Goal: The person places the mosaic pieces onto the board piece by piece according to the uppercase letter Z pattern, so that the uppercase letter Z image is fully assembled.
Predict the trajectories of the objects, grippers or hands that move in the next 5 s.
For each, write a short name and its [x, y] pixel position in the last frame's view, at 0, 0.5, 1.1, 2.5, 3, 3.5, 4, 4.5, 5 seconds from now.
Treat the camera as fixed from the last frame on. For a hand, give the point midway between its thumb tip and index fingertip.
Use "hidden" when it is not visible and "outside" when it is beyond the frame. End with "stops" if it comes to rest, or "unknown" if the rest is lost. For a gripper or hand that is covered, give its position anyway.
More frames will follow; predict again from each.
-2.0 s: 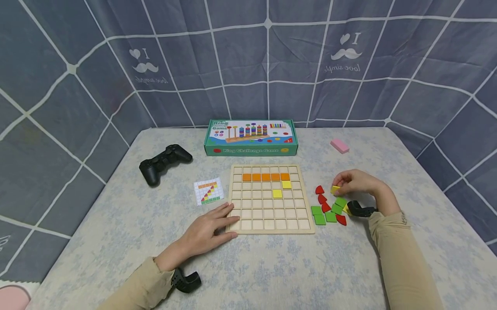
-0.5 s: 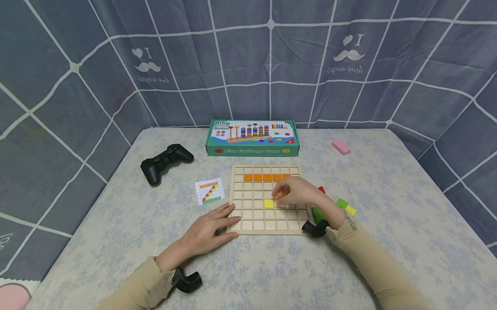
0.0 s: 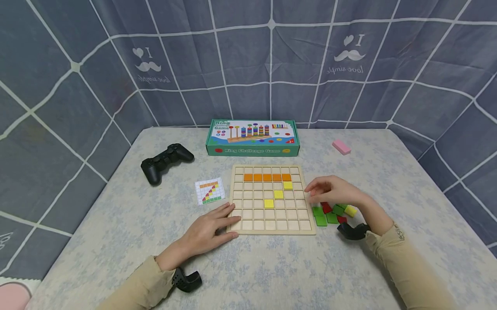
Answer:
yellow square tile: [351, 210] [351, 210] [350, 212] [347, 208] [345, 208] [319, 200] [263, 209] [259, 214] [258, 214]
right hand: [306, 197] [333, 199] [345, 204] [345, 210] [344, 209] [316, 202] [262, 207] [257, 213] [286, 194]

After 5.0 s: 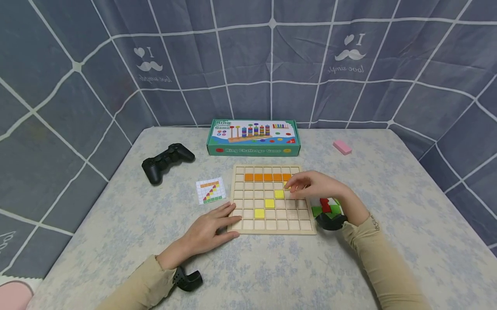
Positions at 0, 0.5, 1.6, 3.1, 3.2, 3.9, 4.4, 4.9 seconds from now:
red quarter-circle tile: [321, 191] [321, 191] [321, 191] [280, 185] stops
right hand: [287, 193] [321, 183] [322, 187] [278, 180] [277, 182] [304, 180] [318, 190] [319, 196]

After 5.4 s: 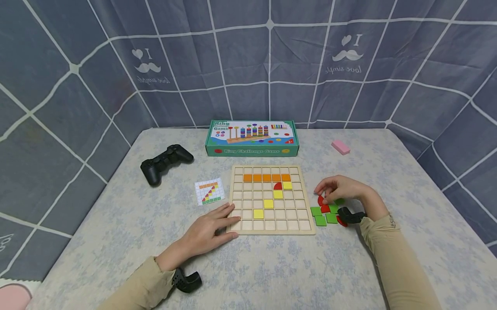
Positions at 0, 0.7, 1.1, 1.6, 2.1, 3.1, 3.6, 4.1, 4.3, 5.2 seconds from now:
red quarter-circle tile: [321, 200] [321, 199] [316, 193] [285, 192] [268, 195] stops
red quarter-circle tile: [325, 208] [325, 208] [325, 208] [325, 208] [325, 208] [325, 208] [325, 208] [324, 209] [324, 209] [318, 199]
right hand: [318, 199] [319, 201] [314, 196] [284, 189] [267, 192] [312, 189] [318, 201] [320, 207] [320, 208] [314, 206]

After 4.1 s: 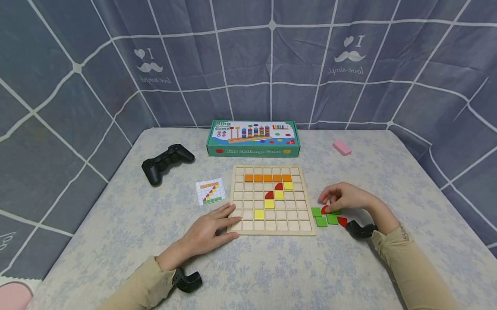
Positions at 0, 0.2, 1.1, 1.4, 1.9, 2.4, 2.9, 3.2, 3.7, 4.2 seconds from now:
red quarter-circle tile: [325, 210] [325, 210] [319, 200] [289, 201] [259, 204] stops
right hand: [321, 207] [321, 209] [315, 207] [287, 201] [257, 200] [264, 200] [301, 196] [318, 200] [328, 210] [334, 216]

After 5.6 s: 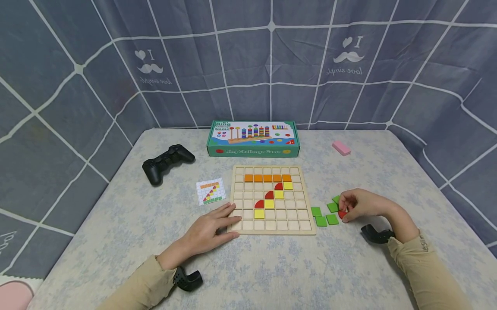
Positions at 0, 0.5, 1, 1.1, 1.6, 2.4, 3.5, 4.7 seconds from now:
red quarter-circle tile: [342, 214] [319, 202] [261, 203] [254, 205] [248, 215] stops
green square tile: [337, 199] [337, 199] [337, 199] [337, 199] [337, 199] [337, 199] [337, 200] [326, 192]
right hand: [341, 216] [312, 203] [260, 202] [253, 204] [247, 213] [293, 192] [332, 197] [323, 194]

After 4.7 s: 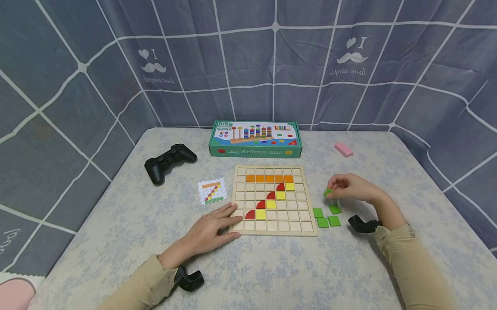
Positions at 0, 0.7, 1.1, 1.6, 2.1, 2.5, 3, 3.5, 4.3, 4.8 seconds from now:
green square tile: [328, 193] [257, 215] [250, 225] stops
green square tile: [318, 213] [318, 213] [318, 213] [318, 213] [318, 213] [318, 213] [319, 212] [318, 211] [307, 212] [266, 220]
right hand: [326, 195] [253, 212] [245, 223] [265, 215] [303, 205] [316, 202] [315, 207] [316, 211] [307, 212] [265, 218]

